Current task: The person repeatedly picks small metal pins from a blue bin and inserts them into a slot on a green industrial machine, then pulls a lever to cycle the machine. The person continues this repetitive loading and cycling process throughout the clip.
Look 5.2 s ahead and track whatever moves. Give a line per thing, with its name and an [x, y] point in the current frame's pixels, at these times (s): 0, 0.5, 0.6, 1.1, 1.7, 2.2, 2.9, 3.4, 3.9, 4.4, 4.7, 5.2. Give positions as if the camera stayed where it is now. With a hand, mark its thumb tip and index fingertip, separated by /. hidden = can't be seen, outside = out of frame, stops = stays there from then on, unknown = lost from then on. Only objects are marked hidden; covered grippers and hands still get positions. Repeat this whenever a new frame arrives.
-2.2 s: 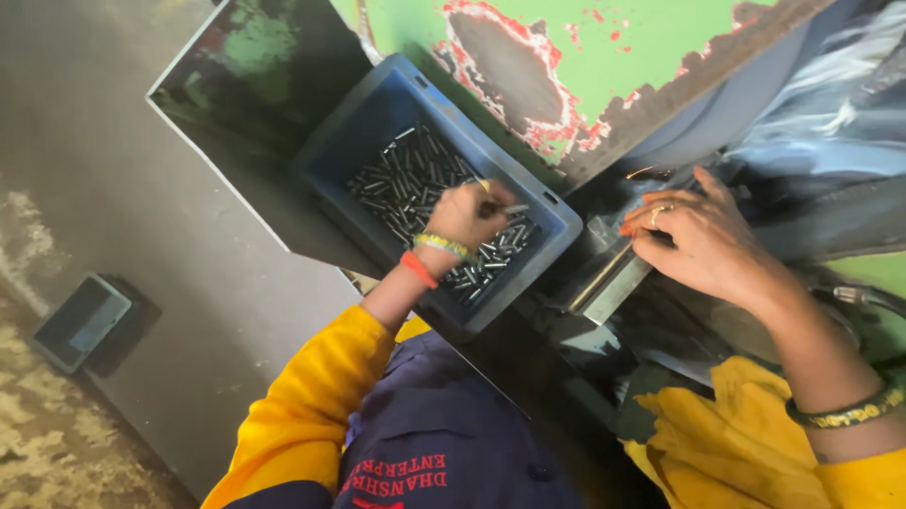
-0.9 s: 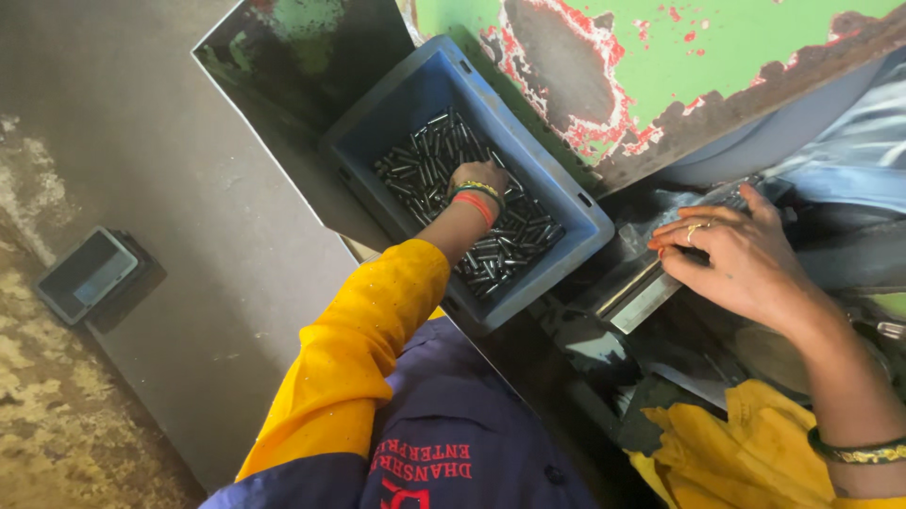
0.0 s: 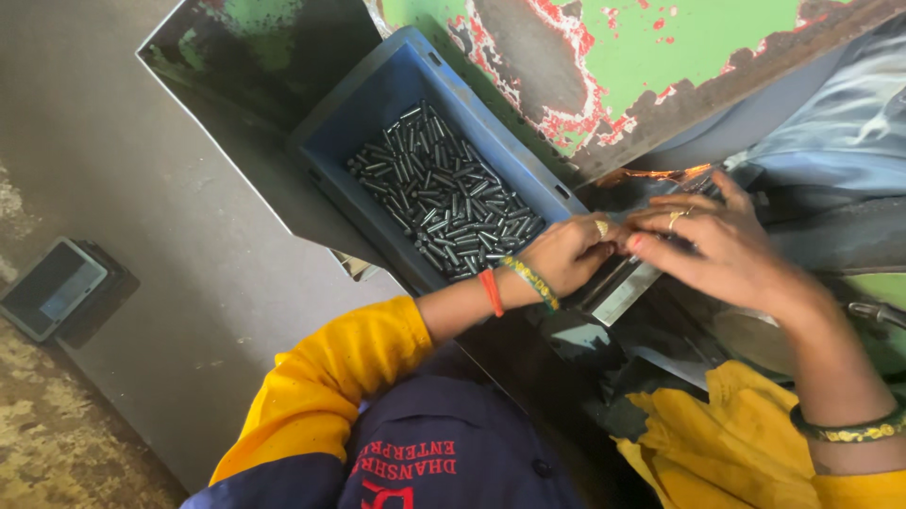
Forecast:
small steel pin: hidden hidden hidden hidden hidden hidden [597, 256] [637, 259] hidden hidden hidden hidden
left hand: [617, 253]/[641, 242] [490, 200]/[491, 197] [486, 202]/[485, 200] [516, 204]/[514, 185] [620, 240]/[642, 232] [497, 213]/[498, 204] [601, 257]/[612, 241] [609, 277]/[615, 265] [546, 197]/[547, 190] [501, 237]/[503, 233] [503, 239]/[501, 238] [632, 263]/[628, 246]
right hand: [641, 251]/[636, 231] [647, 249]/[640, 236] [648, 250]/[641, 237] [658, 242]/[649, 231] [637, 256]/[640, 228] [641, 253]/[638, 239] [648, 242]/[642, 235] [657, 234]/[641, 225] [646, 255]/[636, 244] [649, 247]/[640, 238] [649, 242]/[644, 234] [660, 233]/[656, 226]

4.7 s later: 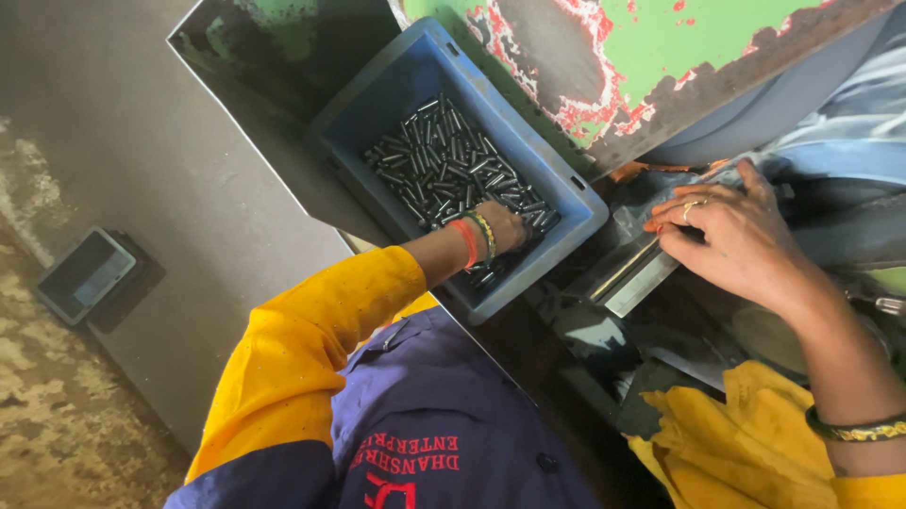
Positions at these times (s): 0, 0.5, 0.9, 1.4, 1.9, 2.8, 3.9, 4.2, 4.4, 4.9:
left hand: [515, 232]/[513, 230] [644, 256]/[641, 239] [644, 226]/[668, 217] [548, 233]/[559, 212] [545, 247]/[551, 228] [653, 254]/[714, 189] [648, 223]/[687, 183] [706, 278]/[742, 233] [847, 369]/outside outside
right hand: [663, 236]/[658, 228] [675, 227]/[671, 220] [651, 249]/[665, 226] [649, 220]/[652, 207] [639, 228]/[650, 195] [664, 249]/[700, 181] [661, 222]/[693, 163] [720, 238]/[745, 171] [882, 374]/outside outside

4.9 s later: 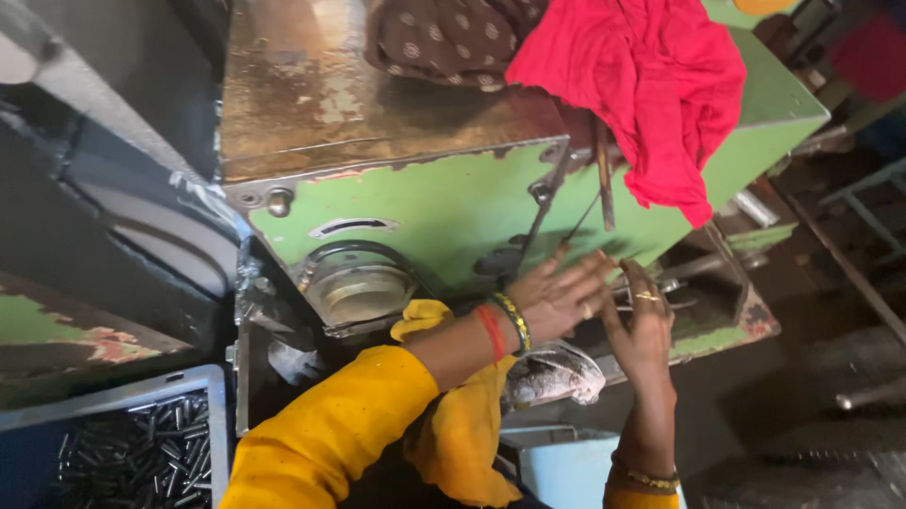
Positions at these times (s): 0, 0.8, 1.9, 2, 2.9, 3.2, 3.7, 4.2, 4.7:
left hand: [573, 316]/[606, 287] [538, 316]/[545, 305] [540, 327]/[543, 300] stops
right hand: [604, 298]/[628, 260] [626, 285]/[639, 255] [659, 267]/[657, 258] [660, 267]/[658, 257] [667, 266]/[663, 260] [670, 265]/[663, 259] [666, 265]/[661, 260] [666, 269]/[675, 245] [655, 274]/[694, 236]

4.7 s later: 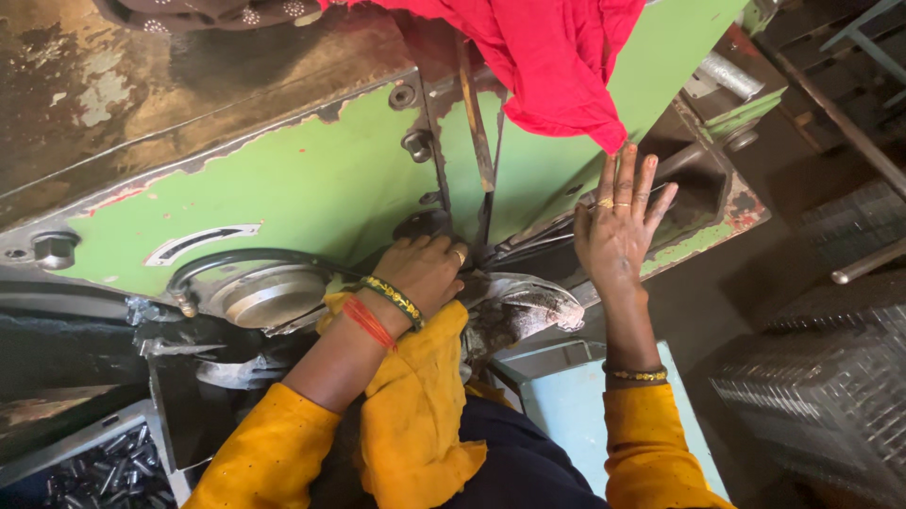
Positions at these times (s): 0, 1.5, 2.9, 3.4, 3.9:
left hand: [457, 287]/[456, 259] [448, 279]/[451, 245] [447, 245]/[448, 244] [239, 326]/[243, 297] outside
right hand: [581, 206]/[616, 155] [640, 168]/[633, 122] [629, 171]/[636, 138] unknown

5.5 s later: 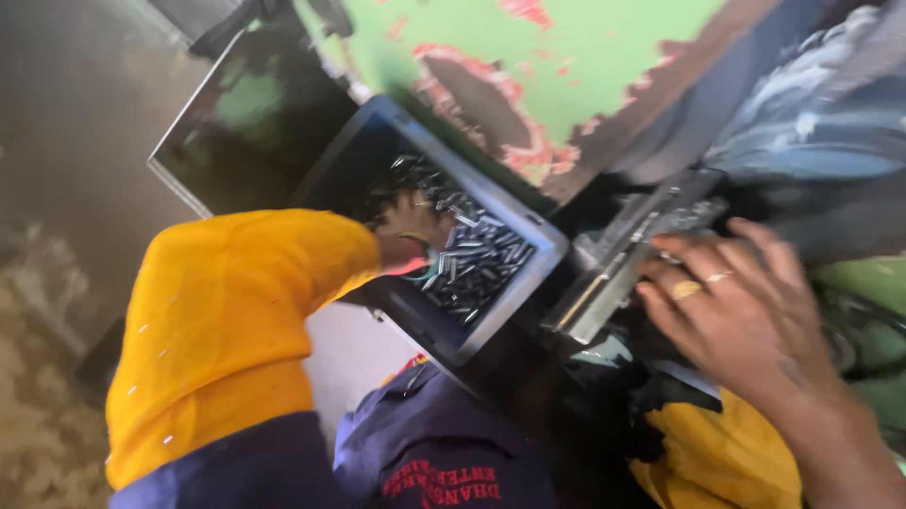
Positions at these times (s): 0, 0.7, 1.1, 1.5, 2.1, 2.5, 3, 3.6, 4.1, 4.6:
small steel pin: hidden hidden hidden [560, 296] [587, 295] hidden hidden hidden hidden hidden
small steel pin: hidden hidden hidden hidden hidden hidden hidden [561, 297] [589, 290] hidden
left hand: [455, 222]/[424, 191] [499, 223]/[501, 189] [493, 302]/[497, 292] [551, 309]/[557, 286] [569, 308]/[571, 291] [481, 247]/[481, 227] [488, 297]/[501, 289] [549, 301]/[545, 289] [572, 306]/[580, 289] [507, 249]/[509, 227]
right hand: [649, 289]/[656, 270] [657, 304]/[653, 277] [667, 283]/[660, 261] [596, 291]/[594, 273] [598, 293]/[588, 273] [592, 300]/[589, 274] [580, 302]/[588, 280] [599, 276]/[595, 268] [606, 273]/[600, 262] [596, 290]/[595, 271]

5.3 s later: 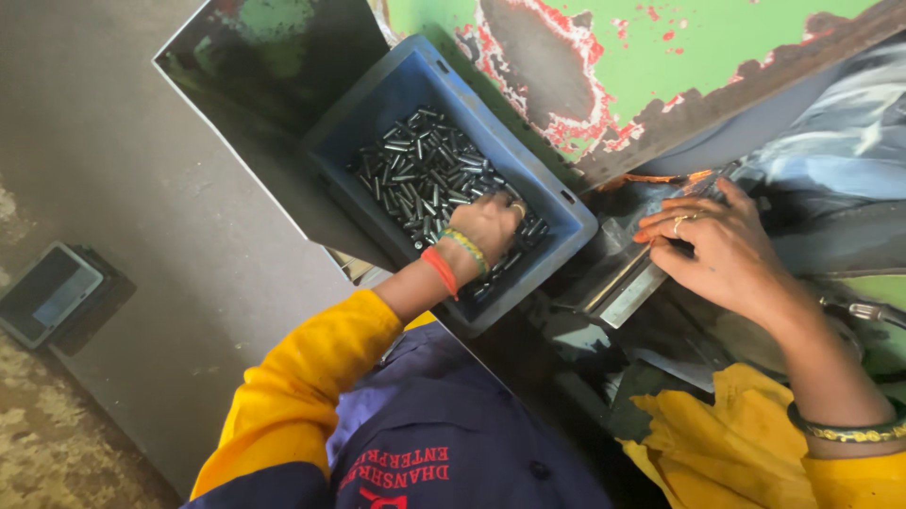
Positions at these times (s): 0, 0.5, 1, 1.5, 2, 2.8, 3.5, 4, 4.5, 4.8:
small steel pin: hidden hidden hidden [571, 224] [602, 235] [637, 261] hidden hidden hidden hidden
small steel pin: hidden hidden hidden hidden hidden hidden hidden [540, 232] [625, 268] [624, 272]
left hand: [509, 230]/[518, 216] [622, 270]/[630, 258] [519, 233]/[531, 219] [561, 236]/[565, 215] [601, 230]/[619, 213] [626, 266]/[628, 243] [500, 239]/[513, 222] [537, 246]/[539, 219] [608, 277]/[617, 265] [610, 276]/[616, 266]
right hand: [656, 251]/[646, 242] [656, 247]/[644, 236] [652, 259]/[645, 244] [659, 248]/[648, 238] [657, 248]/[648, 238] [648, 253]/[643, 235] [638, 266]/[627, 259] [646, 262]/[629, 253] [642, 256]/[628, 240] [638, 274]/[625, 250]

